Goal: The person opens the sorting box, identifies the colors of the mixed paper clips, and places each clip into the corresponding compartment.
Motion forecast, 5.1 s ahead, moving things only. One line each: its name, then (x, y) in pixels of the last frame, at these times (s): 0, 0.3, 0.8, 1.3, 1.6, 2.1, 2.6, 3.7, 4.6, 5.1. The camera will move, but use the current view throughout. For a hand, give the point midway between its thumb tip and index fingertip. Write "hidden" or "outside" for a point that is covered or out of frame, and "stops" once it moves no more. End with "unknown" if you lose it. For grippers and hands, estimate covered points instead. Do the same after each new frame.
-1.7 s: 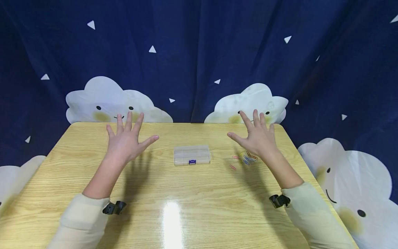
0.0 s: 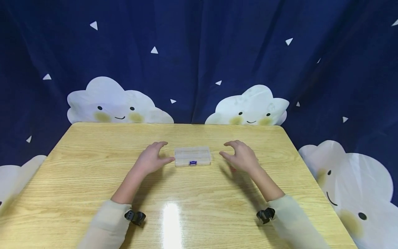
left hand: (172, 150) (175, 152) (178, 153) (181, 154) stops
right hand: (224, 149) (220, 153) (214, 157) (209, 160) (207, 161) (201, 163) (197, 164) (196, 161) (197, 163) (196, 165)

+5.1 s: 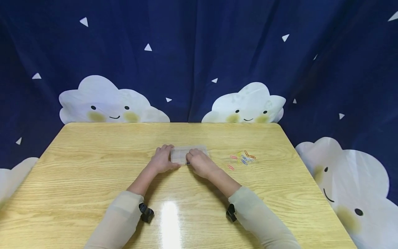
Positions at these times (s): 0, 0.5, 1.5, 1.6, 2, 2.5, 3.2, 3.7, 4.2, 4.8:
right hand: (193, 165) (196, 164) (204, 158) (204, 157) (204, 154) (204, 147) (204, 138) (206, 136) (207, 138) (207, 141)

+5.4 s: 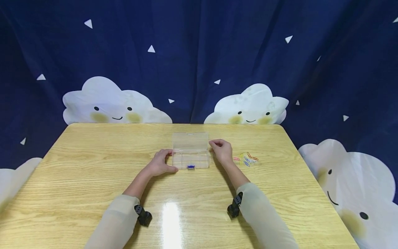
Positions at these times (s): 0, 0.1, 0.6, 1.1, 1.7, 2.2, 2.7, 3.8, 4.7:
right hand: (212, 142) (213, 142) (224, 141) (236, 144) (250, 148) (258, 155) (259, 158) (257, 159) (255, 159)

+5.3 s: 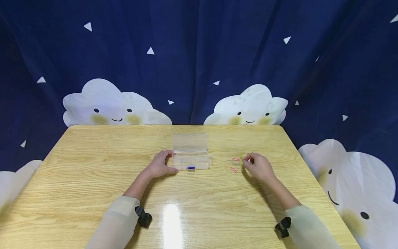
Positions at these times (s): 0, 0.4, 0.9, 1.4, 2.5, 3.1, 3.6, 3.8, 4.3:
red paper clip: (241, 159) (234, 160) (225, 161) (215, 162) (195, 160) (189, 159) (183, 160) (180, 160) (177, 162)
right hand: (246, 162) (239, 163) (229, 164) (219, 165) (200, 163) (193, 162) (188, 163) (186, 163) (182, 164)

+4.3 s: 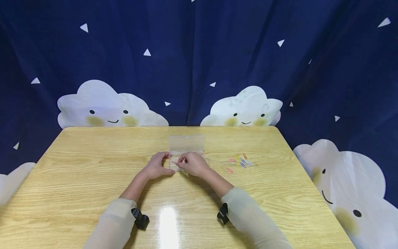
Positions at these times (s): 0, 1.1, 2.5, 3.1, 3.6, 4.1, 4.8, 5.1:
right hand: (179, 165) (176, 166) (178, 164) (186, 160) (200, 157) (209, 156) (219, 156) (225, 157)

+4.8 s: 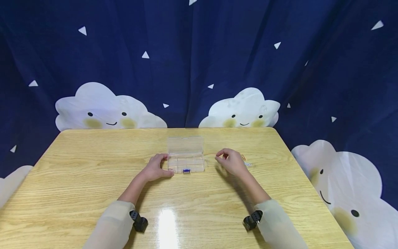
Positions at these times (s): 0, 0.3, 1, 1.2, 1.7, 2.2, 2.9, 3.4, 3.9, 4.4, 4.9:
red paper clip: (244, 158) (244, 158) (244, 158) (244, 158) (244, 158) (243, 157) (242, 157) (241, 155) (238, 154) (234, 154) (230, 155)
right hand: (218, 157) (223, 158) (235, 159) (238, 159) (246, 159) (247, 160) (246, 159) (247, 157) (244, 157) (240, 156) (235, 157)

